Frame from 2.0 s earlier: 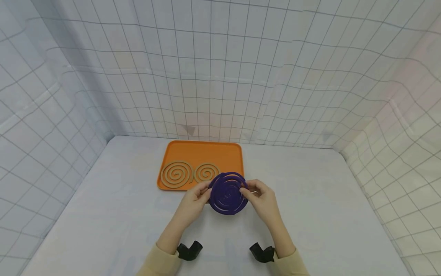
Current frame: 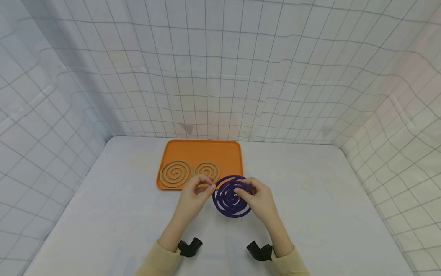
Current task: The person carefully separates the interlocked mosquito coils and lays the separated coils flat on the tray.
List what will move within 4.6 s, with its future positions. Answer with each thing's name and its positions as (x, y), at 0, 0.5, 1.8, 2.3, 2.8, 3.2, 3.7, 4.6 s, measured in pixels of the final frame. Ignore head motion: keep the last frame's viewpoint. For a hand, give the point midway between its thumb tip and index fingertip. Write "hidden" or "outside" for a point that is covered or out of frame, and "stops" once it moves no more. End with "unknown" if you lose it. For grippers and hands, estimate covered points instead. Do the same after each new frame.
purple mosquito coil: (232, 196) (230, 192) (225, 193) (224, 195) (224, 200) (223, 207) (221, 199) (223, 195)
purple mosquito coil: (233, 196) (231, 192) (225, 193) (225, 195) (225, 201) (223, 209) (223, 203) (225, 199)
right hand: (229, 188) (228, 185) (226, 186) (226, 186) (224, 191) (218, 199) (218, 197) (223, 197)

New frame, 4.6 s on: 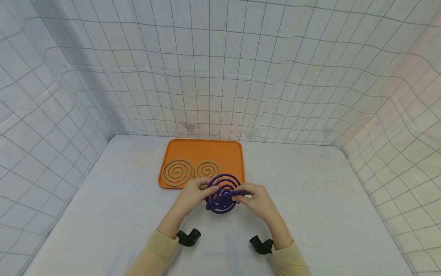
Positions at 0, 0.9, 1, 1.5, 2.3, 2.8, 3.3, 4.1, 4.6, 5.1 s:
purple mosquito coil: (224, 194) (221, 196) (221, 196) (221, 198) (219, 195) (219, 196) (220, 197) (218, 184) (216, 177) (220, 181)
purple mosquito coil: (226, 198) (223, 200) (223, 200) (222, 201) (221, 195) (221, 196) (222, 197) (219, 184) (217, 177) (222, 181)
left hand: (212, 187) (213, 191) (213, 191) (211, 190) (209, 186) (209, 188) (211, 188) (205, 179) (204, 177) (206, 180)
right hand: (225, 196) (226, 194) (226, 195) (225, 193) (232, 186) (230, 189) (230, 188) (225, 187) (215, 195) (225, 189)

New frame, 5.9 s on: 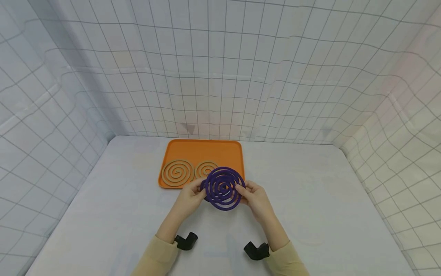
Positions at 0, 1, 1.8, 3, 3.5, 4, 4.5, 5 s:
purple mosquito coil: (220, 187) (211, 184) (190, 167) (190, 153) (194, 151) (197, 153) stops
purple mosquito coil: (225, 189) (229, 185) (240, 165) (235, 164) stops
left hand: (206, 185) (196, 178) (173, 168) (170, 153) (174, 154) (176, 153) (175, 156) (177, 159)
right hand: (228, 187) (233, 183) (242, 168) (236, 170) stops

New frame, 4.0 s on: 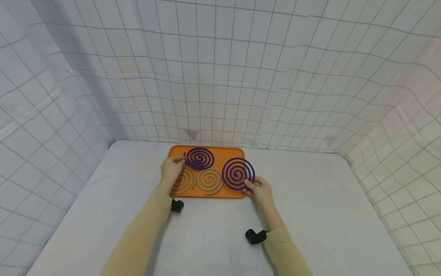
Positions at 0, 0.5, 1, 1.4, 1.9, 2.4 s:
left hand: (177, 159) (177, 162) (179, 164) (177, 165) (160, 166) (158, 171)

